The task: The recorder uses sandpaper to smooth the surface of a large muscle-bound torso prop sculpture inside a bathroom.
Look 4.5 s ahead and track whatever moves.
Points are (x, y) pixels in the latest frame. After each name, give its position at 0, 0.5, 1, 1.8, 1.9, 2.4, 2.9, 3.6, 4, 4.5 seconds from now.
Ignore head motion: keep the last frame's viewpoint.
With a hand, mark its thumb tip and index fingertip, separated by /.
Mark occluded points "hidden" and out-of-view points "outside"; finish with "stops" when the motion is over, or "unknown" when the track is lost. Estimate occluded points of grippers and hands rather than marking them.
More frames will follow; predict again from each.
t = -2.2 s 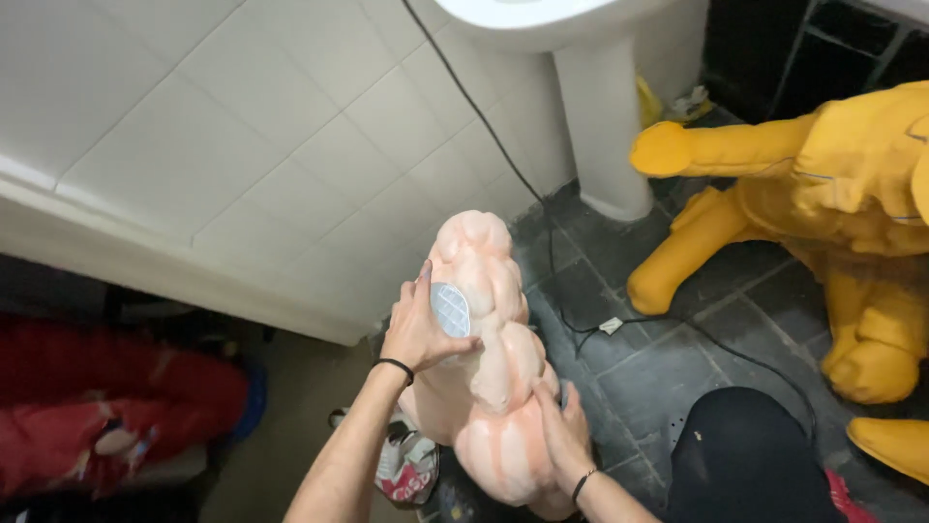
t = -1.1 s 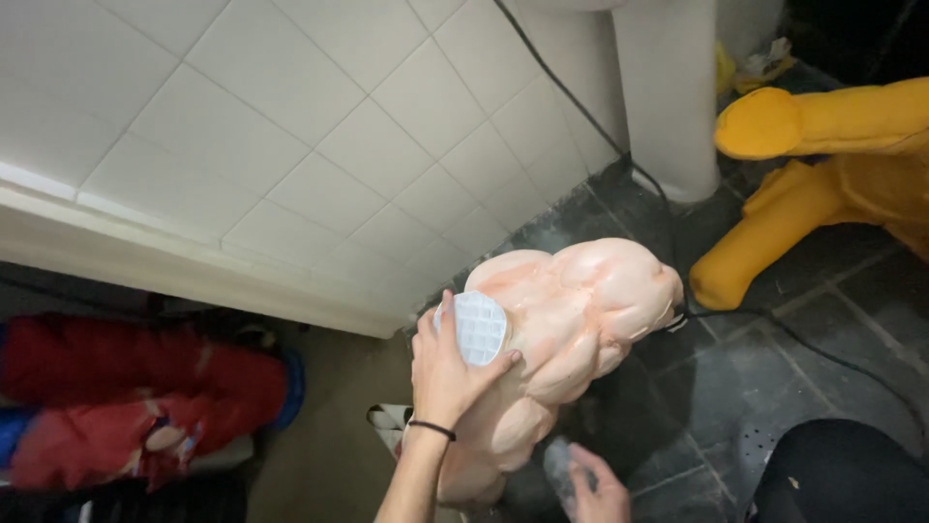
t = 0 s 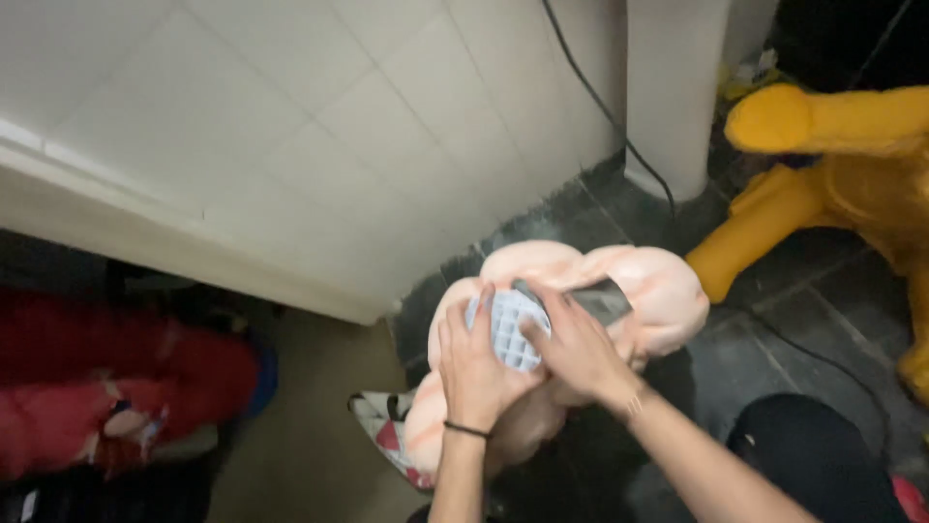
flesh-colored muscular torso sculpture: (540, 337) (531, 343) (528, 349) (534, 351) (529, 344) (532, 338) (526, 339) (515, 329) (525, 345) (535, 335)
gray sandpaper sheet: (592, 301) (585, 320) (575, 311) (611, 307) (599, 328) (582, 334) (568, 274) (567, 334) (539, 272) (696, 308)
left hand: (540, 363)/(486, 287) (544, 363)/(479, 283) (539, 360)/(474, 279) (542, 364)/(473, 279) (538, 361)/(472, 280) (523, 343)/(468, 269) (516, 349)/(472, 271) (524, 336)/(463, 265) (531, 368)/(480, 279) (506, 370)/(498, 261)
right hand: (524, 350)/(539, 291) (524, 377)/(543, 295) (510, 367)/(541, 300) (582, 347)/(570, 308) (535, 361)/(551, 305) (489, 383)/(537, 312) (496, 353)/(544, 290) (477, 376)/(531, 296) (517, 319)/(525, 291) (716, 310)/(722, 277)

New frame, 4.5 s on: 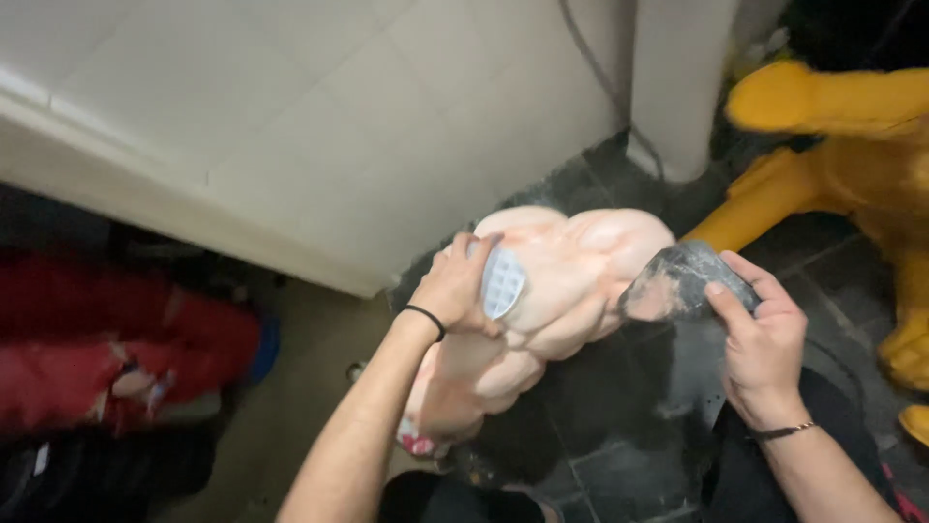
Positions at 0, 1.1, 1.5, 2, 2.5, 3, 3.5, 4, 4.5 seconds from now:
flesh-colored muscular torso sculpture: (530, 302) (542, 373) (541, 372) (540, 349) (541, 329) stops
gray sandpaper sheet: (685, 283) (676, 309) (659, 301) (565, 374) (565, 340) (569, 327) (573, 344) (570, 331) (575, 322)
left hand: (499, 334)/(498, 230) (444, 411)/(505, 359) (439, 407)/(507, 350) (496, 377)/(463, 284) (501, 358)/(464, 259) (521, 369)/(468, 261) (510, 348)/(470, 255) (508, 325)/(475, 243) (514, 355)/(477, 256)
right hand: (704, 286)/(713, 255) (682, 303)/(680, 271) (665, 310)/(665, 271) (502, 383)/(527, 324) (495, 311)/(518, 284) (499, 298)/(508, 284) (515, 296)/(514, 278) (520, 288)/(516, 273) (509, 317)/(512, 292)

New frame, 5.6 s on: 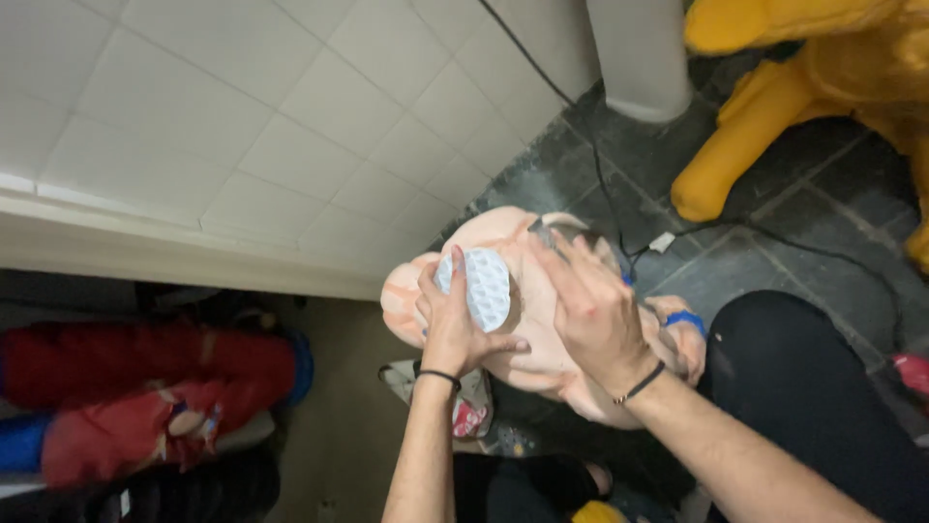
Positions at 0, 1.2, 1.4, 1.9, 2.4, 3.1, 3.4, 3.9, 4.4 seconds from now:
flesh-colored muscular torso sculpture: (530, 312) (524, 307) (524, 314) (527, 320) (528, 316) (547, 308) (536, 327) (548, 328) (537, 328)
gray sandpaper sheet: (569, 240) (604, 306) (628, 284) (589, 316) (581, 305) (595, 317) (603, 325) (614, 338) (566, 330)
left hand: (528, 353)/(448, 246) (516, 348)/(455, 239) (526, 349)/(450, 248) (512, 345)/(450, 260) (522, 337)/(450, 247) (481, 285)/(454, 259) (536, 369)/(438, 268) (543, 375)/(440, 274) (544, 371)/(443, 269)
right hand: (556, 295)/(530, 249) (541, 350)/(562, 283) (589, 321)/(585, 278) (500, 361)/(536, 297) (484, 353)/(535, 289) (485, 345)/(546, 270) (551, 277)/(571, 250) (549, 355)/(550, 311) (559, 356)/(554, 314)

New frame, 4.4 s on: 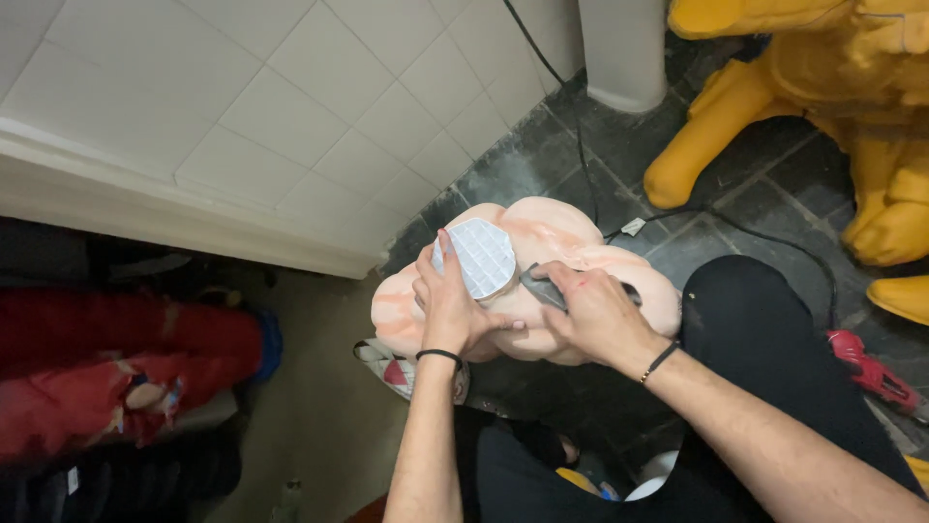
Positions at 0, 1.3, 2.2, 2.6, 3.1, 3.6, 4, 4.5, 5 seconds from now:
flesh-colored muscular torso sculpture: (520, 288) (497, 300) (486, 301) (483, 306) (486, 309) (488, 305) (506, 296) (523, 292) (529, 289)
gray sandpaper sheet: (549, 288) (524, 258) (533, 268) (525, 283) (520, 263) (523, 257) (596, 229) (599, 309) (606, 312)
left hand: (524, 330)/(431, 228) (520, 319)/(429, 223) (517, 321)/(431, 224) (515, 316)/(430, 220) (518, 311)/(427, 220) (520, 310)/(428, 216) (521, 327)/(432, 231) (513, 324)/(429, 237) (515, 320)/(432, 246)
right hand: (542, 312)/(538, 273) (540, 266)/(525, 266) (548, 268)/(531, 271) (538, 279)/(520, 275) (538, 278)/(524, 276) (544, 261)/(528, 263) (598, 225)/(594, 213) (523, 343)/(518, 294) (542, 319)/(532, 295)

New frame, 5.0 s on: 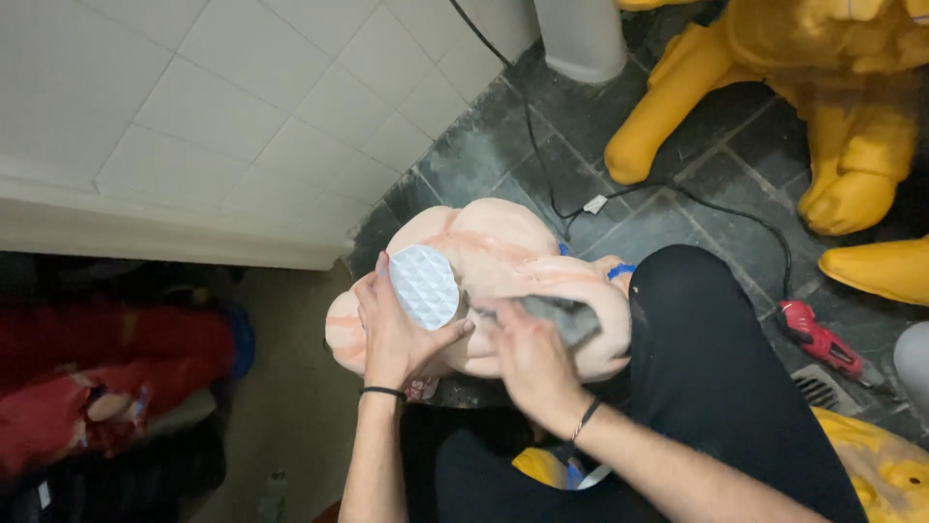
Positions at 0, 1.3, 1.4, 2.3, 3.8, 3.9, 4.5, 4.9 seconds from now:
flesh-colored muscular torso sculpture: (482, 293) (484, 303) (484, 296) (496, 297) (462, 299) (460, 306) (462, 304) (480, 283)
gray sandpaper sheet: (559, 318) (516, 311) (515, 298) (593, 173) (477, 330) (462, 278) (541, 243) (486, 255)
left hand: (469, 328)/(377, 254) (458, 327)/(374, 260) (469, 325)/(378, 256) (451, 329)/(391, 226) (432, 332)/(376, 243) (433, 348)/(381, 259) (434, 334)/(360, 252) (448, 317)/(373, 235)
right hand: (494, 328)/(483, 303) (432, 373)/(461, 283) (431, 355)/(471, 268) (598, 191)/(590, 154) (401, 321)/(452, 252) (412, 332)/(449, 273) (539, 263)/(533, 238) (438, 294)/(432, 231)

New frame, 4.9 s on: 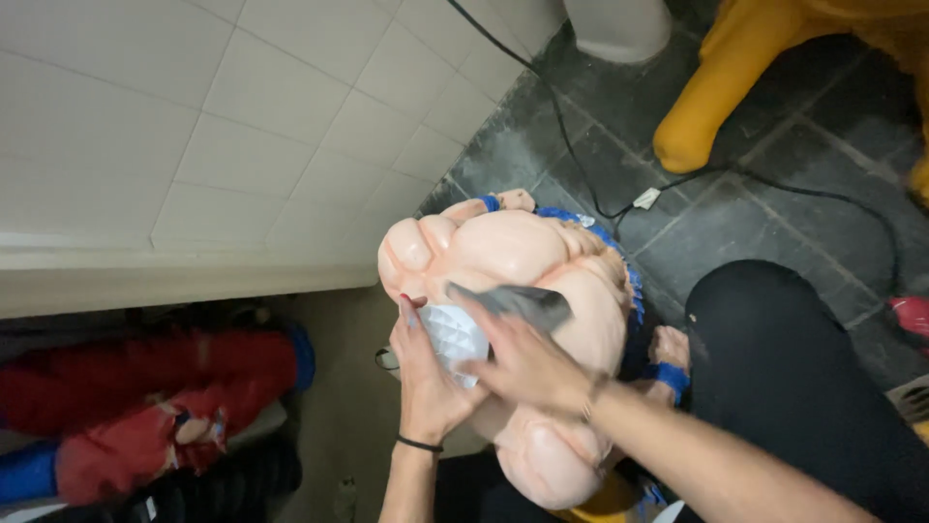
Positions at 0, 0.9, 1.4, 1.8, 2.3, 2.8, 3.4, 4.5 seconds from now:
flesh-colored muscular torso sculpture: (520, 334) (518, 338) (519, 332) (541, 328) (542, 324) (551, 333) (560, 328) (557, 335)
gray sandpaper sheet: (523, 307) (545, 308) (563, 272) (600, 299) (566, 269) (569, 270) (651, 292) (562, 217)
left hand: (489, 372)/(402, 294) (501, 355)/(409, 277) (516, 358)/(425, 261) (533, 348)/(442, 253) (534, 346)/(441, 252) (542, 345)/(450, 249) (516, 362)/(465, 266) (528, 345)/(470, 245)
right hand: (474, 353)/(463, 285) (513, 373)/(483, 281) (545, 329)/(514, 265) (532, 286)/(507, 260) (512, 317)/(481, 264) (547, 343)/(532, 267) (602, 321)/(582, 285) (561, 272)/(538, 231)

